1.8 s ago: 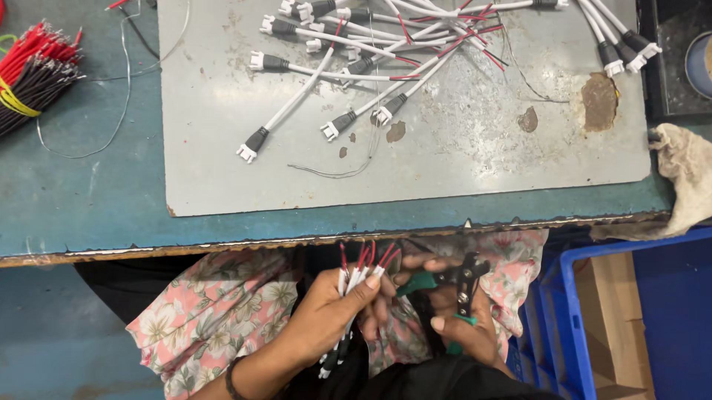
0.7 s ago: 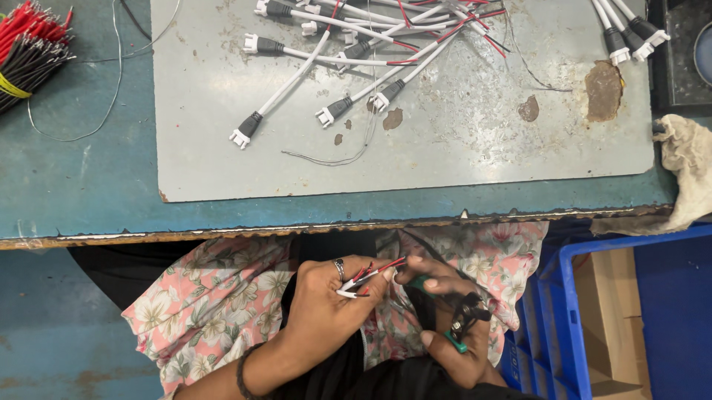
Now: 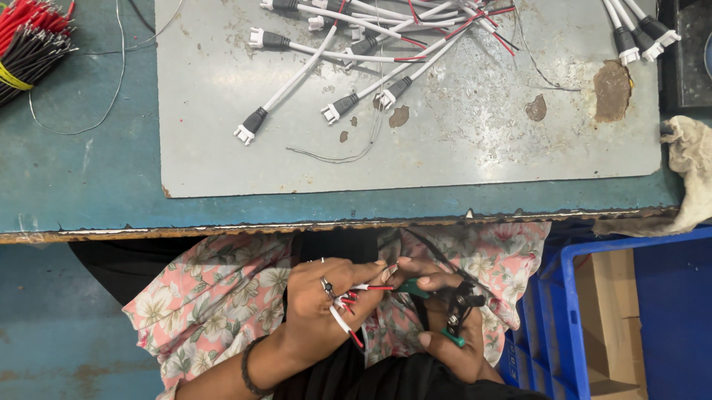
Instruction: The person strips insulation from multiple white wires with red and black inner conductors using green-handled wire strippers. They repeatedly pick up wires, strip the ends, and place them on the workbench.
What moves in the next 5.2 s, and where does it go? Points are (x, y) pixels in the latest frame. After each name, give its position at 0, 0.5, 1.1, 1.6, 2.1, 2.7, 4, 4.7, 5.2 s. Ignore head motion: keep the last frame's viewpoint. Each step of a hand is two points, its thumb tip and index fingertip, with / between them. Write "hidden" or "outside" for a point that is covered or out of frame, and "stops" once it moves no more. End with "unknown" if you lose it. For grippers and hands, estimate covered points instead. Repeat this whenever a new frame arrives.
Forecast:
green-handled wire strippers: (457, 306) (454, 296) (439, 291) (431, 291) (421, 292) (399, 288) (399, 295) (404, 292) (418, 305)
bunch of white connector cables: (345, 304) (344, 307) (341, 291) (338, 271) (345, 267) (341, 269) (337, 285) (343, 282) (352, 306)
left hand: (383, 286)/(378, 267) (382, 279)/(374, 268) (375, 273)/(373, 264) (368, 264)/(363, 276) (369, 260)/(372, 260) (377, 263)/(378, 259) (371, 273)/(371, 264) (376, 271)/(380, 262) (388, 293)/(392, 284)
right hand: (424, 338)/(421, 285) (429, 329)/(424, 274) (420, 329)/(409, 276) (416, 333)/(401, 278) (413, 333)/(392, 279) (401, 325)/(373, 281) (402, 336)/(379, 279) (402, 312)/(387, 270) (415, 342)/(405, 301)

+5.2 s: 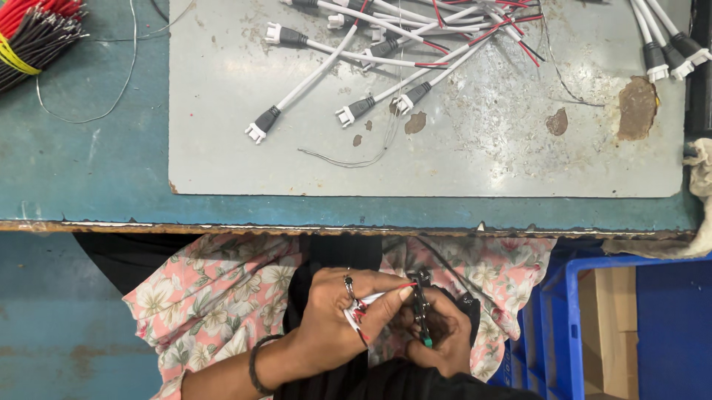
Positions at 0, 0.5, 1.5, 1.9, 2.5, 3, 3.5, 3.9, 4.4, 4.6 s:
green-handled wire strippers: (421, 307) (497, 303) (412, 302) (411, 301) (421, 302) (441, 288) (427, 279) (453, 302) (414, 295) (411, 294)
bunch of white connector cables: (358, 309) (330, 308) (358, 309) (358, 307) (360, 315) (340, 283) (363, 266) (360, 277) (359, 271) (358, 272)
left hand: (396, 298)/(400, 288) (369, 286)/(370, 280) (388, 282)/(381, 273) (388, 281)/(383, 272) (392, 280)/(393, 269) (373, 279)/(376, 276) (372, 266)/(378, 269) (389, 279)/(380, 281) (394, 277)/(391, 275) (393, 278)/(392, 276)
right hand: (415, 344)/(408, 303) (478, 341)/(473, 288) (405, 337)/(393, 280) (407, 328)/(394, 286) (421, 323)/(416, 292) (460, 286)/(428, 276) (436, 281)/(419, 269) (433, 322)/(431, 284) (401, 331)/(392, 291) (401, 331)/(390, 292)

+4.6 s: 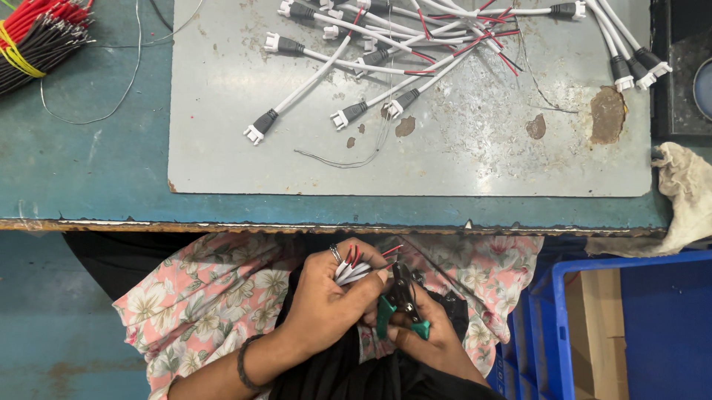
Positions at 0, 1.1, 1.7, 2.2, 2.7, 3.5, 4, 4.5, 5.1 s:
green-handled wire strippers: (402, 296) (403, 302) (417, 308) (453, 315) (411, 309) (406, 311) (407, 315) (414, 317) (455, 282)
bunch of white connector cables: (350, 271) (353, 274) (358, 290) (337, 287) (356, 306) (357, 300) (352, 287) (357, 306) (331, 270)
left hand: (384, 276)/(383, 274) (385, 276)/(387, 279) (392, 294)/(396, 293) (373, 288)/(377, 287) (365, 291)/(374, 269) (362, 296)/(368, 282) (366, 293)/(371, 285) (370, 303)/(373, 293) (349, 273)/(357, 281)
right hand: (392, 331)/(381, 294) (401, 330)/(385, 288) (404, 342)/(401, 303) (439, 358)/(420, 315) (414, 354)/(389, 304) (408, 352)/(382, 302) (408, 354)/(381, 314) (420, 351)/(409, 312) (449, 309)/(440, 279)

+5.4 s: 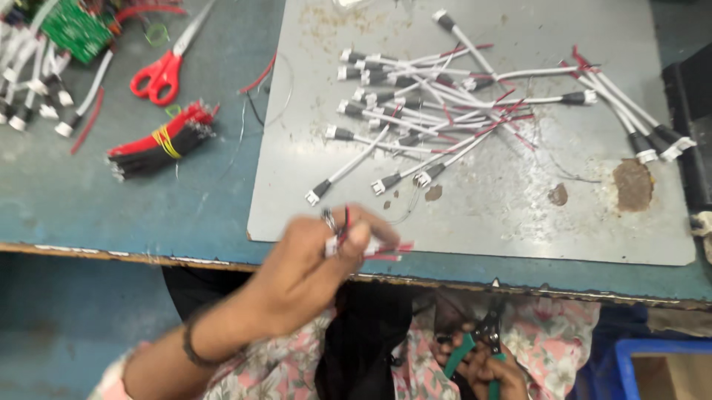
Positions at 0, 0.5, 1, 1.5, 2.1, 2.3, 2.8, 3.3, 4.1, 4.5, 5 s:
green-handled wire strippers: (485, 336) (482, 331) (458, 346) (464, 363) (449, 366) (446, 364) (443, 355) (448, 355) (452, 368) (446, 366) (442, 368)
bunch of white connector cables: (345, 242) (340, 11) (378, 331) (380, 330) (373, 329) (372, 328) (321, 140) (273, 123) (391, 335) (387, 324) (395, 328)
left hand: (369, 234)/(387, 248) outside/(395, 28) (399, 328)/(394, 332) (413, 338)/(412, 343) (405, 334)/(405, 336) (402, 331)/(402, 328) (345, 130)/(345, 129) (323, 101)/(329, 106) (416, 336)/(416, 334) (415, 332)/(412, 331) (422, 331)/(422, 336)
right hand: (487, 361)/(467, 330) (483, 369)/(464, 324) (459, 383)/(447, 338) outside/(437, 355) outside/(428, 361) outside/(422, 360) (449, 399)/(421, 349) (453, 396)/(427, 348) outside/(430, 354) outside/(432, 351) outside/(425, 348)

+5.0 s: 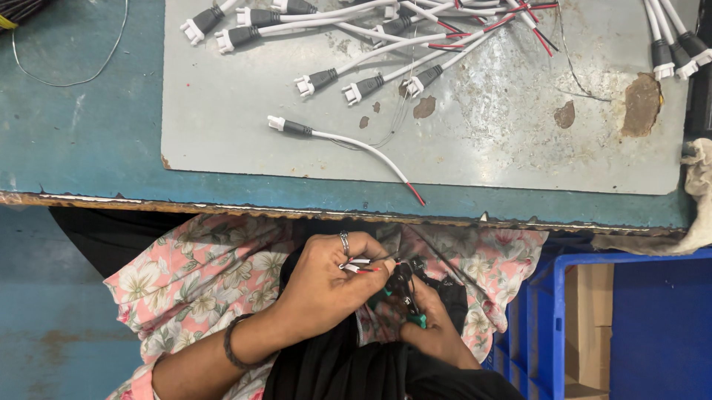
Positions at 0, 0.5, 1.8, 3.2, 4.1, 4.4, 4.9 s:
green-handled wire strippers: (403, 290) (406, 291) (447, 275) (413, 306) (413, 300) (540, 300) (452, 304)
bunch of white connector cables: (355, 266) (359, 267) (365, 275) (373, 286) (365, 276) (291, 281) (387, 277)
left hand: (388, 269)/(387, 273) (395, 263)/(392, 274) (386, 278)/(388, 273) (406, 276)/(403, 275) (397, 275)/(396, 281) (384, 254)/(381, 264) (387, 279)/(389, 268)
right hand: (406, 330)/(385, 271) (406, 325)/(388, 266) (447, 287)/(442, 258) (422, 345)/(394, 293) (408, 338)/(400, 302) (511, 299)/(511, 276) (444, 350)/(433, 300)

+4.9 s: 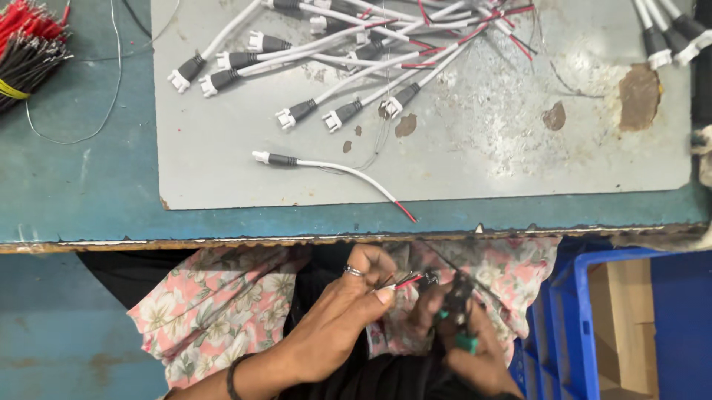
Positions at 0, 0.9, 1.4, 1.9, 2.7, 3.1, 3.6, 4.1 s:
green-handled wire strippers: (457, 309) (483, 319) (454, 327) (474, 318) (425, 305) (426, 302) (506, 309) (424, 319)
bunch of white connector cables: (385, 288) (389, 282) (374, 281) (368, 277) (372, 279) (374, 279) (355, 297) (361, 278)
left hand: (384, 290)/(388, 278) (399, 285)/(403, 278) (405, 277)/(409, 267) (403, 277)/(404, 277) (405, 280)/(404, 284) (403, 282)/(403, 286) (390, 286)/(384, 293) (388, 280)/(390, 282)
right hand: (451, 356)/(438, 306) (446, 355)/(454, 291) (438, 353)/(433, 299) (439, 360)/(439, 294) (425, 349)/(400, 287) (422, 345)/(408, 297) (501, 327)/(492, 296) (428, 366)/(399, 317)

